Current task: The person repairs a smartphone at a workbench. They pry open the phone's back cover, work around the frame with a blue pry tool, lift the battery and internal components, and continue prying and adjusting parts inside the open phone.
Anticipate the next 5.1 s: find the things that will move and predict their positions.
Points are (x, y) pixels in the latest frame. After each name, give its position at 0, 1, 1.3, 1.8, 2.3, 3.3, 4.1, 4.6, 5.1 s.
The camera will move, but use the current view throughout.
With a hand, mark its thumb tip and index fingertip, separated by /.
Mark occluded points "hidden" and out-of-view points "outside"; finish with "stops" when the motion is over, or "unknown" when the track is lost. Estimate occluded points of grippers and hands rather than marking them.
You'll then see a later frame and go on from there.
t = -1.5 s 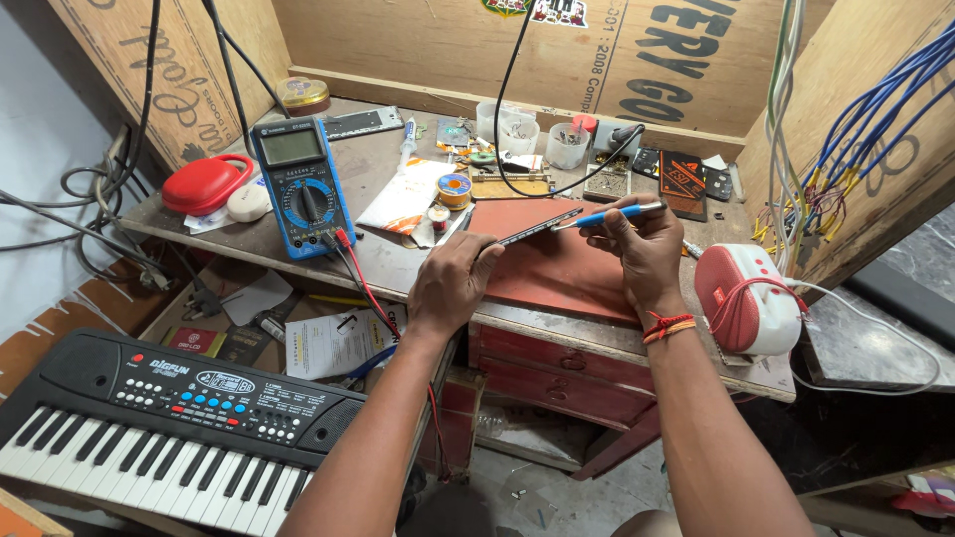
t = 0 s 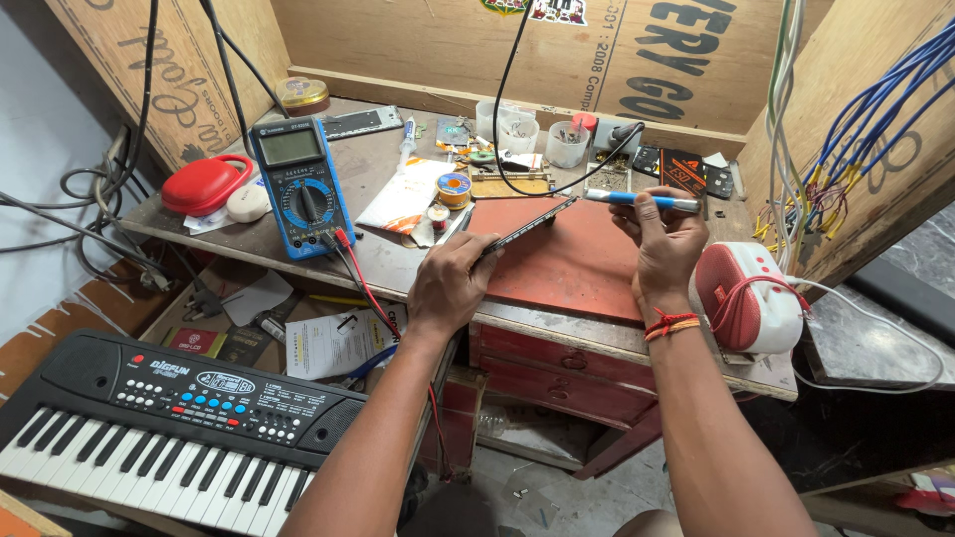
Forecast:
blue pry tool: (639, 200) (628, 202) (623, 201) (641, 201) (633, 203) (614, 216) (594, 230) (601, 227) (591, 237)
right hand: (639, 194)/(642, 192) (629, 197)/(636, 192) (628, 199)/(636, 194) (641, 196)/(648, 193) (633, 198)/(638, 193) (612, 216)/(610, 207) (603, 231)/(598, 222) (604, 233)/(600, 224) (590, 224)/(592, 224)

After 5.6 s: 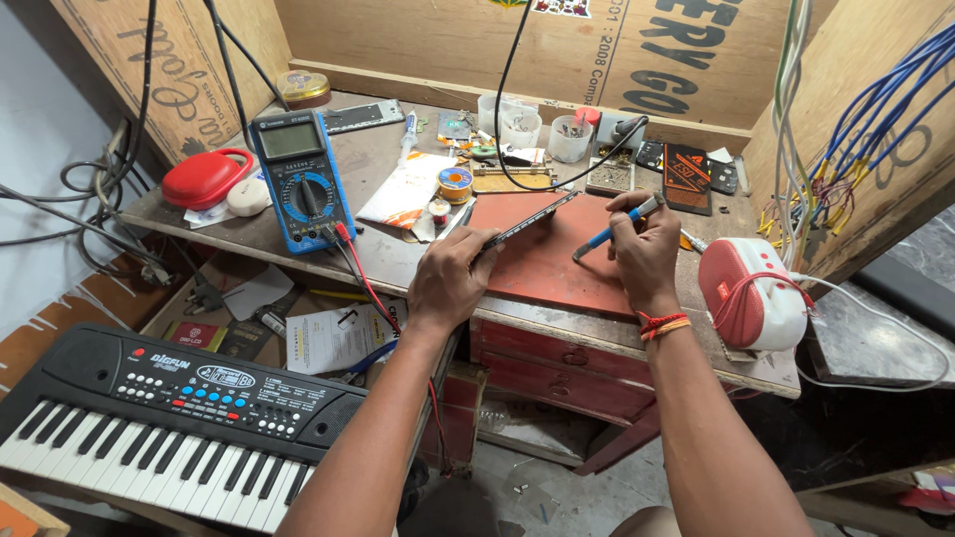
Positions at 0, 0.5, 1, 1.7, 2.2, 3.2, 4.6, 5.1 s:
blue pry tool: (616, 228) (590, 229) (569, 232) (576, 231) (584, 228) (600, 212) (597, 215) (602, 224)
right hand: (614, 211)/(612, 210) (596, 227)/(583, 228) (587, 224)/(574, 226) (593, 224)/(582, 227) (598, 223)/(588, 223) (611, 209)/(609, 205) (619, 203)/(591, 208) (615, 209)/(596, 211)

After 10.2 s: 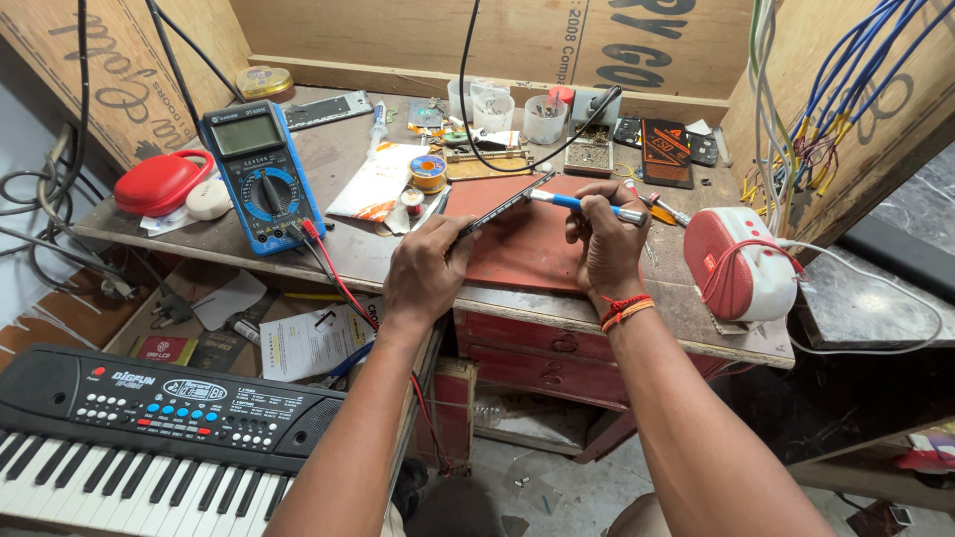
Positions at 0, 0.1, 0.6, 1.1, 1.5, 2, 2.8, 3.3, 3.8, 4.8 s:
opened smartphone frame: (504, 206) (505, 206) (496, 200) (488, 194) (501, 197) (533, 225) stops
blue pry tool: (586, 206) (584, 206) (580, 208) (598, 201) (615, 193) (626, 195) (627, 176) (613, 180) (603, 184) (601, 186)
right hand: (588, 195)/(584, 198) (584, 196)/(581, 197) (579, 197)/(576, 201) (609, 192)/(606, 194) (640, 193)/(634, 191) (649, 195)/(642, 197) (657, 177)/(635, 174) (601, 171)/(599, 178) (588, 178)/(586, 182) (588, 178)/(587, 185)

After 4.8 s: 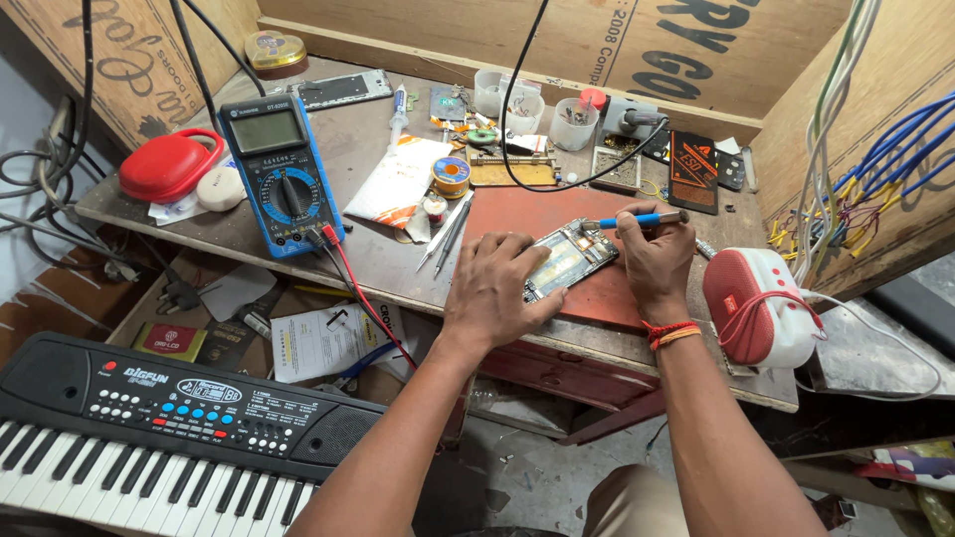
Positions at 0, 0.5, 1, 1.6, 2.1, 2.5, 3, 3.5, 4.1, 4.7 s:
blue pry tool: (634, 221) (649, 222) (657, 222) (637, 223) (633, 223) (639, 228) (635, 227) (640, 224) (639, 224) (632, 225)
right hand: (622, 212)/(620, 217) (640, 213)/(636, 219) (643, 210)/(641, 216) (624, 211)/(624, 218) stops

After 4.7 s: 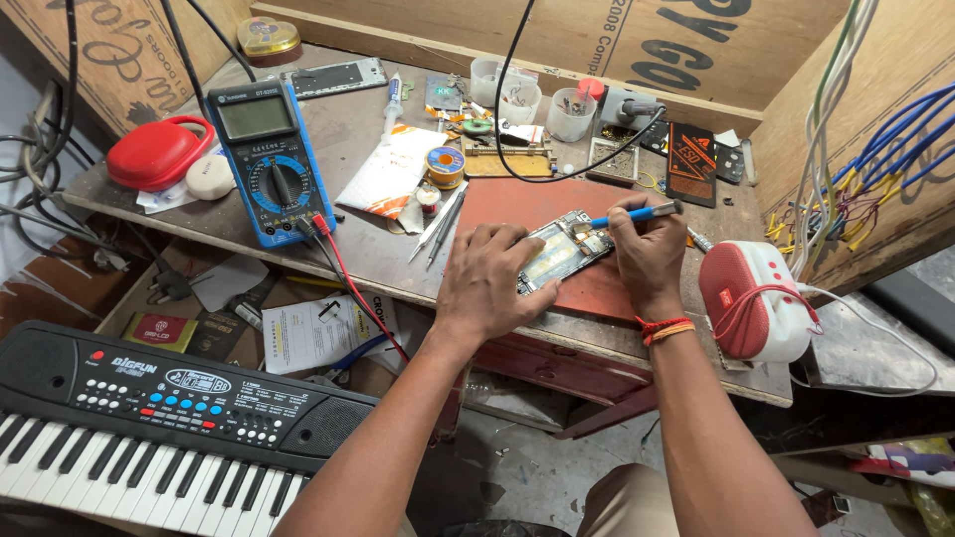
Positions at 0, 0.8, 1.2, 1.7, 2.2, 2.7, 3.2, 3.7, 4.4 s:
blue pry tool: (627, 216) (642, 218) (637, 216) (640, 218) (641, 219) (642, 217) (640, 220) (639, 221) (656, 211)
right hand: (617, 206)/(614, 214) (628, 204)/(626, 213) (626, 204)/(623, 213) (627, 205)/(625, 214) (628, 206)/(626, 215) (627, 207)/(624, 216) (627, 207)/(625, 215) (625, 207)/(625, 215) (651, 198)/(641, 198)

